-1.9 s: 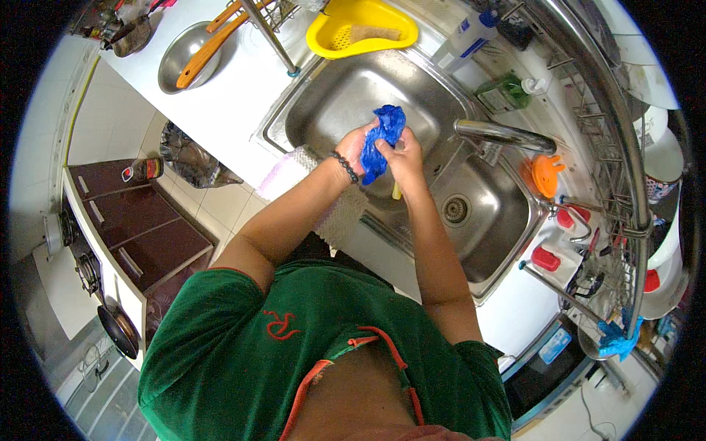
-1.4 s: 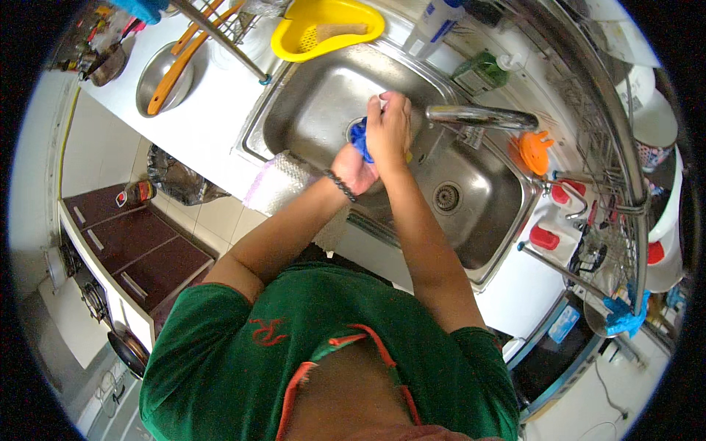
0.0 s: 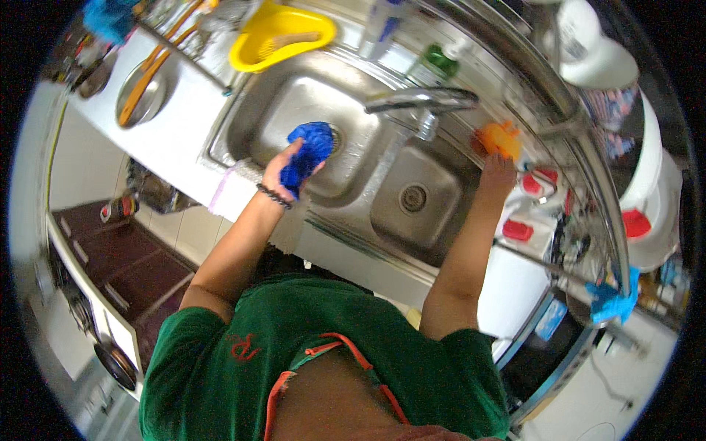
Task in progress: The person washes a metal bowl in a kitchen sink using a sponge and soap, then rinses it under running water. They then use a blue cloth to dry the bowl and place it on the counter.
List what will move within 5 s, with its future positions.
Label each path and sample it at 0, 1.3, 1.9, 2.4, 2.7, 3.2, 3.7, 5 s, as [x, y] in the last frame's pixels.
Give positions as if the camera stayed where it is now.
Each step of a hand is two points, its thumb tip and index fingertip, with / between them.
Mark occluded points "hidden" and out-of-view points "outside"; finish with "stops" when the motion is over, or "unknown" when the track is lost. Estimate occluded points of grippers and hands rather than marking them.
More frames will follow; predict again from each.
blue cloth: [308, 154] [284, 145] [306, 115] [277, 126] [280, 125] [314, 124] [321, 106] [332, 126]
metal bowl: [142, 93] [223, 156] [284, 137] [299, 120] [302, 125] [284, 121] [285, 122] [293, 123]
left hand: [298, 138]/[313, 140] [226, 196]/[229, 182] [277, 164]/[279, 163] [286, 151]/[287, 141] [285, 158]/[288, 149] [271, 144]/[267, 123] [270, 149]/[274, 146] [273, 106]/[286, 119]
right hand: [499, 156]/[500, 148] [287, 154]/[298, 130] [326, 116]/[321, 112] [289, 139]/[279, 123] [291, 135]/[285, 122] [323, 142]/[323, 132] [328, 116]/[329, 111] [306, 126]/[318, 113]

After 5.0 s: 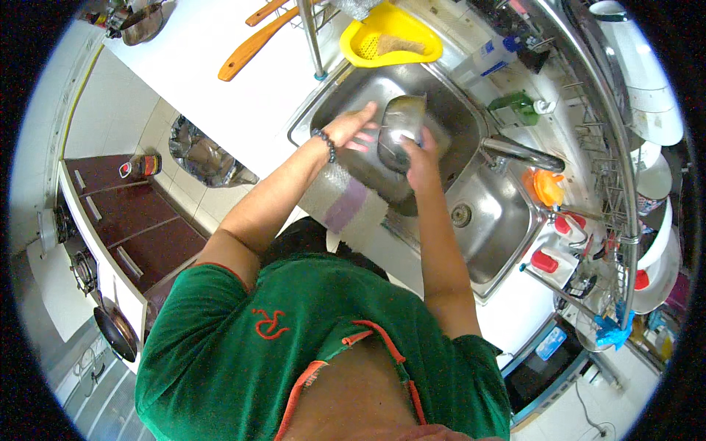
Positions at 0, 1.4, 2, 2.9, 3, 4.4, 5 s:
blue cloth: [424, 140] [446, 152] [417, 150] [456, 164] [454, 165] [436, 113] [430, 105]
metal bowl: [402, 132] [405, 150] [398, 139] [422, 147] [422, 146] [419, 139] [416, 129]
left hand: [372, 105]/[371, 117] [385, 108]/[392, 123] [373, 108]/[387, 115] [421, 116]/[425, 127] [422, 116]/[426, 127] [409, 131]/[411, 138] [411, 121]/[412, 132]
right hand: [402, 134]/[409, 123] [452, 144]/[449, 138] [418, 158]/[427, 149] [457, 165]/[477, 150] [455, 166]/[476, 150] [427, 111]/[434, 106] [423, 105]/[427, 106]

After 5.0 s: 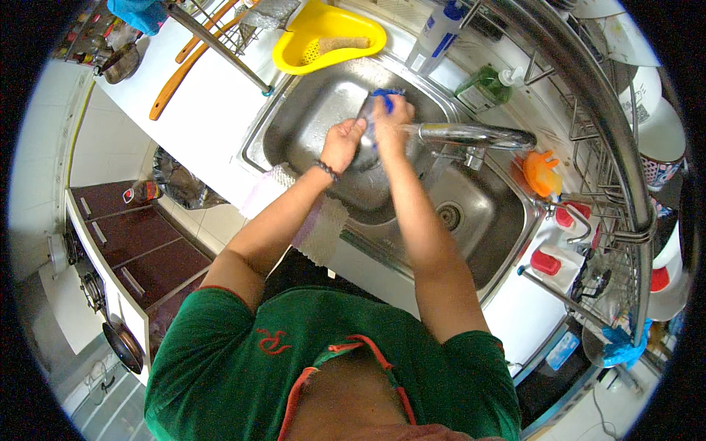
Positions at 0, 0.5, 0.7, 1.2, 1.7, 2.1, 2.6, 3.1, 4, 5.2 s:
blue cloth: [385, 101] [398, 135] [394, 161] [383, 151] [385, 183] [403, 171] [429, 154] [375, 146] [379, 132] [367, 129]
metal bowl: [372, 130] [353, 131] [353, 123] [367, 102] [374, 126] [384, 125] [368, 131] [344, 131] [352, 131] [352, 123]
left hand: [364, 122]/[368, 134] [341, 110]/[347, 126] [328, 99]/[342, 105] [391, 125]/[385, 130] [414, 125]/[416, 129] [413, 122]/[417, 122] [350, 117]/[337, 110] [332, 147]/[332, 144] [339, 148]/[340, 150] [341, 149]/[341, 141]
right hand: [376, 103]/[383, 103] [398, 110]/[393, 113] [408, 139]/[407, 136] [404, 121]/[406, 125] [401, 160]/[419, 161] [409, 164]/[431, 162] [415, 152]/[429, 151] [379, 130]/[387, 125] [384, 132]/[384, 127] [376, 149]/[370, 133]

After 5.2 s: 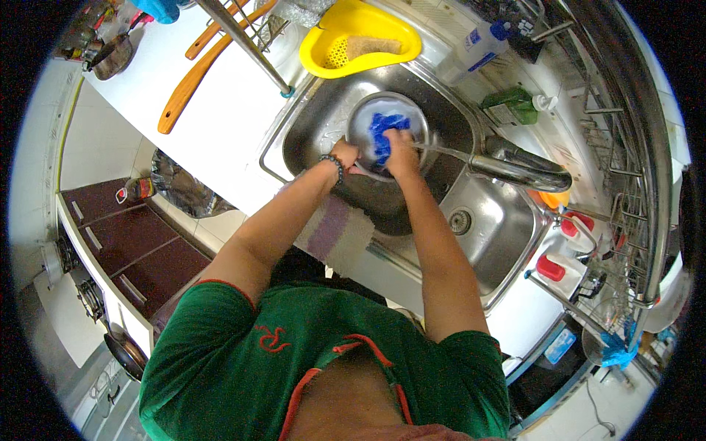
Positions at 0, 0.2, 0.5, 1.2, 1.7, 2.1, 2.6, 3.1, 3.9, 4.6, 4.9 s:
blue cloth: [386, 133] [387, 139] [386, 143] [400, 141] [387, 138] [387, 137] [398, 156] [384, 143] [373, 143] [378, 164] [390, 151]
metal bowl: [386, 135] [387, 136] [375, 155] stops
left hand: [359, 152]/[358, 143] [365, 145]/[362, 147] [370, 126]/[356, 122] [403, 135]/[398, 142] [361, 124]/[364, 133] [359, 136]/[367, 146] [396, 127]/[399, 143] [393, 127]/[400, 139] [358, 136]/[365, 135] [383, 135]/[395, 145] [401, 134]/[401, 144]
right hand: [395, 154]/[390, 138] [401, 139]/[402, 126] [406, 130]/[405, 128] [404, 128]/[411, 126] [380, 156]/[385, 146] [382, 162]/[383, 151] [397, 135]/[402, 135] [385, 133]/[391, 138] [384, 158]/[391, 146] [379, 150]/[379, 139] [392, 134]/[397, 134]

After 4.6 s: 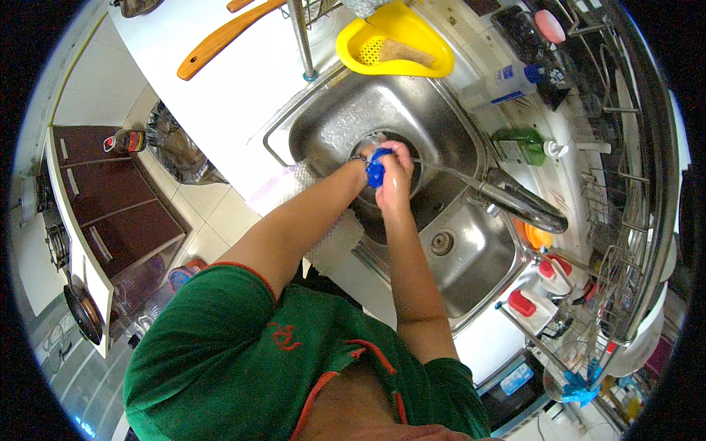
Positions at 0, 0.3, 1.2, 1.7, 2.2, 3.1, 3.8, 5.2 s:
blue cloth: [377, 169] [393, 159] [384, 152] [392, 166] [375, 170] [375, 155] [406, 149] [404, 208]
metal bowl: [385, 165] [385, 165] [385, 165] [385, 165] [385, 165] [385, 165] [385, 165] [401, 165]
left hand: [387, 142]/[396, 154] [407, 145]/[404, 154] [367, 149]/[372, 155] [397, 136]/[399, 158] [393, 147]/[396, 164] [365, 158]/[379, 133] [416, 151]/[406, 134] [380, 147]/[379, 142]
right hand: [384, 155]/[387, 145] [400, 143]/[404, 144] [382, 168]/[388, 156] [400, 144]/[401, 149] [393, 145]/[392, 152] [378, 167]/[383, 155] [423, 141]/[403, 135] [405, 205]/[415, 209]

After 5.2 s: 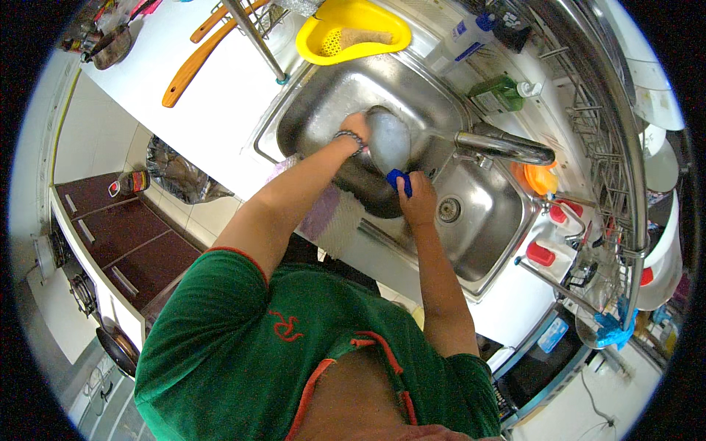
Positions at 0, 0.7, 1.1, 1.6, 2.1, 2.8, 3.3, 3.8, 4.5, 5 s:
blue cloth: [399, 181] [399, 178] [394, 124] [398, 126] [393, 128] [378, 119] [402, 145] [385, 123] [383, 134] [402, 152]
metal bowl: [387, 141] [385, 127] [380, 144] [390, 148] stops
left hand: [366, 131]/[365, 126] [372, 106]/[383, 92] [362, 123]/[355, 109] [401, 112]/[402, 109] [382, 110]/[383, 100] [385, 107]/[397, 118] [401, 122]/[402, 134] [370, 110]/[387, 135] [362, 105]/[364, 109] [400, 120]/[404, 133]
right hand: [400, 178]/[410, 180] [401, 174]/[412, 172] [401, 118]/[403, 116] [400, 131]/[409, 129] [411, 123]/[413, 118] [366, 119]/[375, 127] [420, 112]/[416, 124] [384, 133]/[391, 122] [411, 125]/[412, 124] [407, 119]/[414, 124]

